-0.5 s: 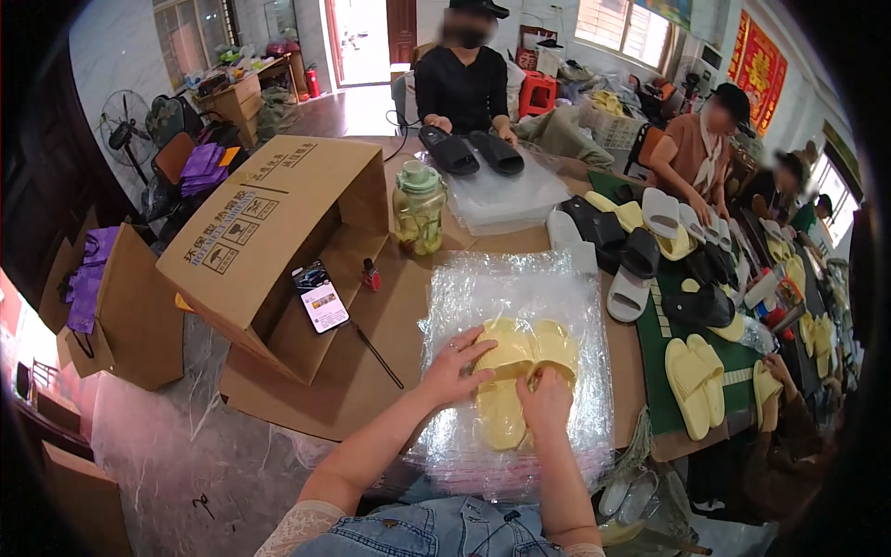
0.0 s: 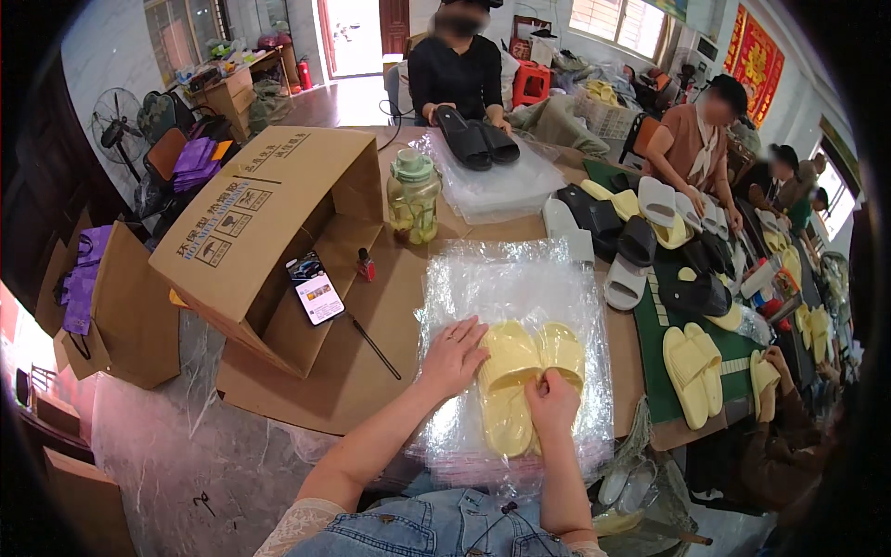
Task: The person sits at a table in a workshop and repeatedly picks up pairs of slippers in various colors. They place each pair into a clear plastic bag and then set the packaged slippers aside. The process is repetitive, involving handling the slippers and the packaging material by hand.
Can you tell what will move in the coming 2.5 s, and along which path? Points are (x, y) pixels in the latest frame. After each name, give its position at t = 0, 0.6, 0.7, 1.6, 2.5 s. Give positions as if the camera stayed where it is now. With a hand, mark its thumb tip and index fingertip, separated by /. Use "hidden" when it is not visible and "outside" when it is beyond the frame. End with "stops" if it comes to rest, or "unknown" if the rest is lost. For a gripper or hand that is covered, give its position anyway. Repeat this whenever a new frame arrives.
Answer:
pair of yellow slippers in clear plastic bag: (529, 382) (623, 458) (653, 480) (617, 495) hidden
pair of yellow slippers: (692, 370) (692, 370) (692, 370) (692, 370) (665, 394)
right hand: (531, 382)/(543, 388) (631, 469)/(632, 477) (652, 490)/(651, 497) (635, 483)/(636, 482) (673, 393)/(678, 394)

